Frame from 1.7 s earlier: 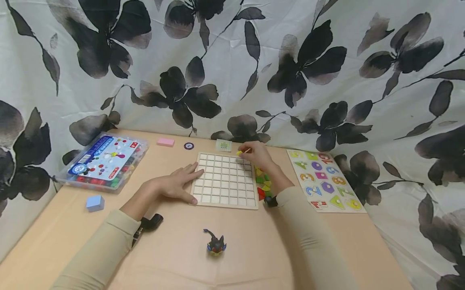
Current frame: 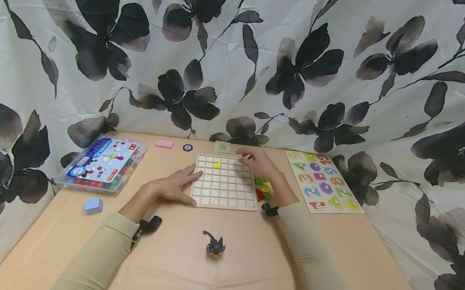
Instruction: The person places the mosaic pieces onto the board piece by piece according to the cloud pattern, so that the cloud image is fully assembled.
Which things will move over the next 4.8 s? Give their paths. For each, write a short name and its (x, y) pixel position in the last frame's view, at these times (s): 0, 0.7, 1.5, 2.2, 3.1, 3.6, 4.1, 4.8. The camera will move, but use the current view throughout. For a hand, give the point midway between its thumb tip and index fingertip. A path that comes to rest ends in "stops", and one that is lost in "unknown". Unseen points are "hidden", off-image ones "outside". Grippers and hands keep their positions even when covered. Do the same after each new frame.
orange mosaic tile: hidden (262, 172) (230, 161) (224, 165) stops
yellow mosaic tile: (255, 167) (255, 167) (255, 167) (255, 167) (255, 167) (255, 166) (255, 165) (233, 165)
right hand: (235, 157) (259, 170) (229, 161) (223, 166) (270, 159) (254, 165) (255, 162) (232, 163)

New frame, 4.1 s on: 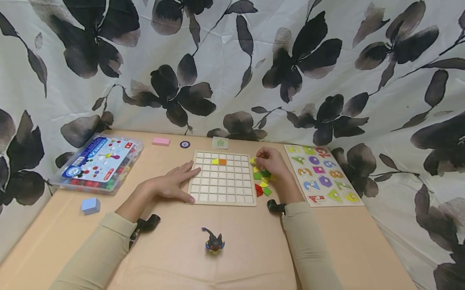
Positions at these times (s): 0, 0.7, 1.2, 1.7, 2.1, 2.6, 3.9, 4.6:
yellow mosaic tile: (253, 160) (231, 161) stops
yellow mosaic tile: (255, 169) (255, 169) (255, 169) (255, 169) (255, 169) (255, 169) (243, 157) (208, 166)
right hand: (253, 158) (230, 160) (228, 164) (226, 163) (231, 158) (257, 160) (241, 156) (206, 165)

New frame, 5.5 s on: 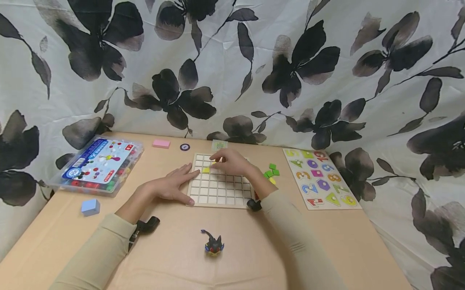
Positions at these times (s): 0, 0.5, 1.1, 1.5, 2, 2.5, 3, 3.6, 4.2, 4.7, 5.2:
green mosaic tile: (272, 167) (272, 166) (272, 166) (270, 166) (260, 159) (242, 168) (221, 164) (214, 169) stops
right hand: (209, 164) (245, 158) (268, 165) (269, 165) (259, 158) (240, 168) (220, 164) (212, 170) (218, 163) (245, 159) (253, 176)

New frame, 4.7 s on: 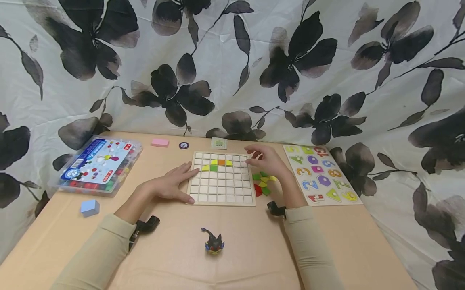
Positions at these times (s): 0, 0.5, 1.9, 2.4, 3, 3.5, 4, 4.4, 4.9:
green mosaic tile: (256, 176) (256, 175) (242, 157) (224, 162) (222, 168) stops
right hand: (243, 156) (252, 173) (242, 158) (225, 163) (221, 168) (223, 165) (249, 157) (268, 161) (272, 169)

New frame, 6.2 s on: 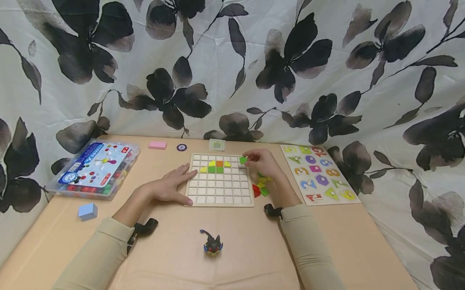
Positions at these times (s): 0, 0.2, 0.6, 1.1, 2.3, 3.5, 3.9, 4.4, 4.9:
green mosaic tile: (243, 160) (235, 164) (231, 168) stops
yellow mosaic tile: hidden hidden hidden hidden (269, 177) (266, 168) (247, 160) (234, 168) (235, 170)
right hand: (243, 160) (235, 163) (229, 167) (227, 170) (269, 175) (265, 167) (246, 160) (233, 167) (233, 170)

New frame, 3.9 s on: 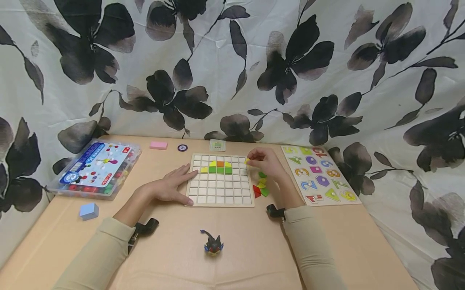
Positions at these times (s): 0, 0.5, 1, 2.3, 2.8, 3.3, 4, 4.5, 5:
yellow mosaic tile: (248, 160) (235, 168) (235, 170) (236, 171) (236, 171) (236, 171) (236, 171) hidden hidden
yellow mosaic tile: (263, 180) (263, 180) (263, 180) (263, 180) (262, 180) (263, 176) (244, 169) (212, 171) (204, 175)
right hand: (247, 161) (234, 167) (233, 170) (259, 171) (260, 182) (260, 177) (242, 171) (211, 174) (202, 178)

